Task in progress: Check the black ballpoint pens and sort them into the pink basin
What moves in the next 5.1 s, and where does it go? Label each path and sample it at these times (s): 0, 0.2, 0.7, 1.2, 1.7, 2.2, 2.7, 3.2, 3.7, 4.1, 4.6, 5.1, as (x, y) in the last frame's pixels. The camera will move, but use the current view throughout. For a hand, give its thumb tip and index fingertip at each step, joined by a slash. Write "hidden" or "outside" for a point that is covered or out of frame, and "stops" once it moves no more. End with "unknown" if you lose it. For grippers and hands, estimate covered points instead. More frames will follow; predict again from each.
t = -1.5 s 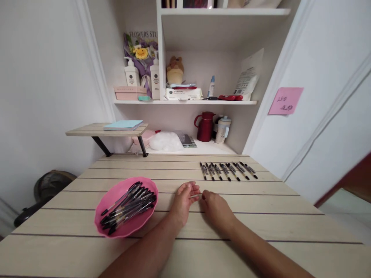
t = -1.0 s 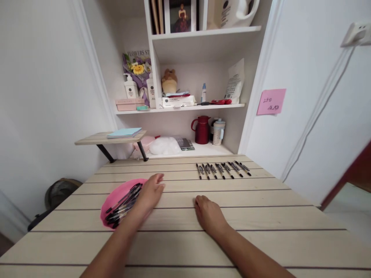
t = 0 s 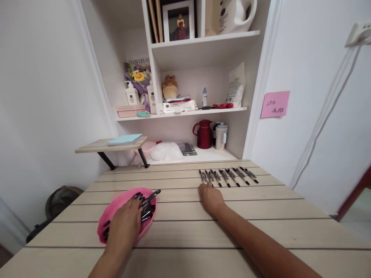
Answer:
black ballpoint pen: (147, 201) (151, 203) (171, 199) (199, 215) (196, 223) (201, 223) (202, 229) (197, 228) stops
clear and black pen cap: (155, 194) (159, 196) (181, 188) (202, 205) (202, 206) (205, 201) (215, 194) (211, 198) (211, 197) (244, 192) (272, 187) (272, 191)
left hand: (139, 209)/(140, 210) (144, 210)/(144, 212) (170, 204)/(170, 205) (204, 217)/(201, 216) (201, 211)/(205, 217) (206, 213)/(205, 225) (207, 219)/(212, 218) (203, 216)/(205, 217) (202, 214)/(203, 221) (205, 216)/(205, 221) stops
right hand: (204, 193)/(203, 190) (205, 194)/(203, 191) (205, 195)/(204, 192) (201, 191)/(199, 195) (201, 191)/(201, 196) (202, 192)/(202, 205) (218, 183)/(214, 188) (200, 196)/(205, 203) (204, 196)/(204, 203) (267, 195)/(265, 193) (268, 188)/(271, 187) (275, 193)/(276, 194)

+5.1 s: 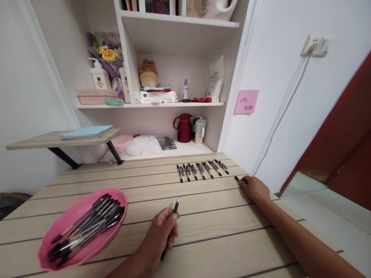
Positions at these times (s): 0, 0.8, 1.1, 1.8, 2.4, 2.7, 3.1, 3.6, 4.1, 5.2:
black ballpoint pen: (170, 228) (171, 227) (183, 218) (189, 226) (189, 229) (189, 230) (189, 229) (190, 231) (191, 229) (190, 225)
small silver pen tip cone: (178, 201) (177, 201) (187, 192) (192, 199) (192, 201) (192, 201) (193, 200) (200, 191) (253, 193) hidden
left hand: (179, 214)/(180, 220) (178, 215)/(178, 219) (188, 207)/(187, 210) (190, 207)/(197, 213) (193, 208)/(196, 213) (193, 209)/(196, 214) (193, 208)/(196, 214) (195, 210)/(198, 216) (197, 211)/(200, 216) (191, 205)/(193, 208)
right hand: (241, 182)/(242, 183) (241, 181)/(242, 182) (209, 187)/(208, 194) unknown

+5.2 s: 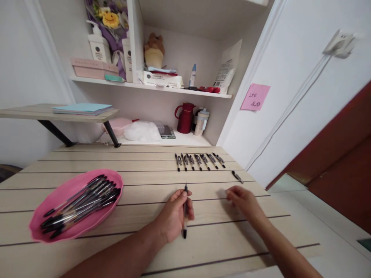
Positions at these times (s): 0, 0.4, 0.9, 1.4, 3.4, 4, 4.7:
black ballpoint pen: (185, 211) (183, 203) (225, 181) (239, 184) stops
clear and black pen cap: hidden hidden hidden hidden hidden (187, 193) (231, 180)
left hand: (188, 193)/(189, 195) (182, 190)/(181, 188) (185, 191)/(189, 189) (187, 194)/(194, 195) (104, 196)/(104, 191) (192, 200)/(190, 199) (192, 200)/(194, 196)

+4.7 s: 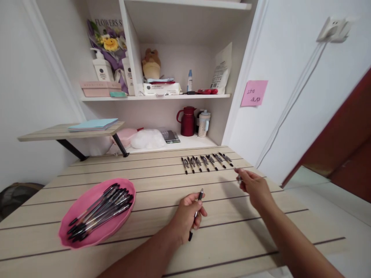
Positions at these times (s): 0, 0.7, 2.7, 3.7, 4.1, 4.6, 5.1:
clear and black pen cap: (239, 178) (240, 169) (236, 175) stops
small silver pen tip cone: (202, 191) (205, 191) (203, 190) (203, 189) (214, 180) hidden hidden
left hand: (203, 201)/(205, 197) (205, 203)/(206, 198) (202, 198)/(206, 204) (202, 198)/(204, 205) (203, 199)/(207, 205) stops
right hand: (239, 169)/(235, 171) (241, 174)/(244, 173) (205, 188)/(202, 195) (205, 189)/(200, 189) (216, 178)/(215, 177) (250, 187)/(250, 187) (247, 184)/(245, 184)

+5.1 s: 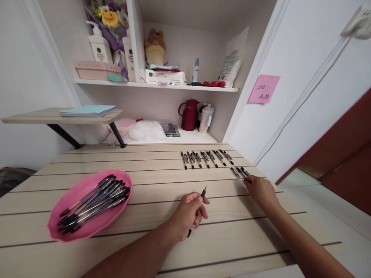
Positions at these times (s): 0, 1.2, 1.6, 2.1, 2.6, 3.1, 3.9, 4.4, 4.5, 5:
black ballpoint pen: (197, 212) (197, 212) (197, 211) (197, 211) (208, 190) (239, 182) stops
left hand: (203, 197)/(207, 204) (203, 197)/(207, 203) (203, 197)/(207, 202) (202, 195)/(205, 200) (196, 190)/(198, 185) (199, 191)/(203, 191) (202, 194)/(205, 195) (118, 191)/(120, 193) (113, 196)/(115, 197) (111, 201)/(115, 204)
right hand: (247, 183)/(244, 182) (247, 179)/(246, 181) (242, 179)/(243, 182) (241, 180)/(243, 184) (217, 206)/(213, 208) (244, 189)/(245, 194) (235, 205)/(228, 204) (219, 220)/(214, 221) stops

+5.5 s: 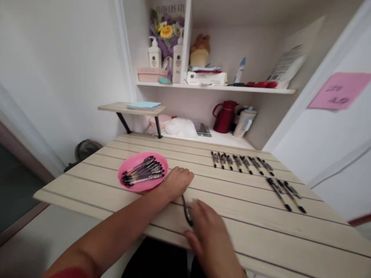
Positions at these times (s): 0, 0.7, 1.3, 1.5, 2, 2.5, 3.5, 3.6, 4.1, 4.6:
black ballpoint pen: (184, 202) (197, 186) (215, 187) (215, 190) (216, 197) stops
clear and black pen cap: (188, 216) (202, 185) (230, 177) (231, 177) (244, 172) (268, 170) (266, 173) stops
left hand: (187, 181)/(189, 182) (200, 189)/(203, 190) (225, 185)/(228, 186) (224, 185)/(225, 187) (226, 190)/(229, 189) (225, 189)/(228, 189) (226, 190)/(230, 191) (226, 190)/(230, 191) (225, 187)/(225, 192) (224, 186)/(224, 193)
right hand: (201, 225)/(196, 208) (212, 180)/(210, 178) (228, 167)/(226, 172) (228, 168)/(225, 173) (240, 169)/(239, 169) (263, 180)/(261, 176) (264, 183)/(267, 186) (264, 180)/(266, 185) (229, 177)/(230, 185) (233, 176)/(228, 184)

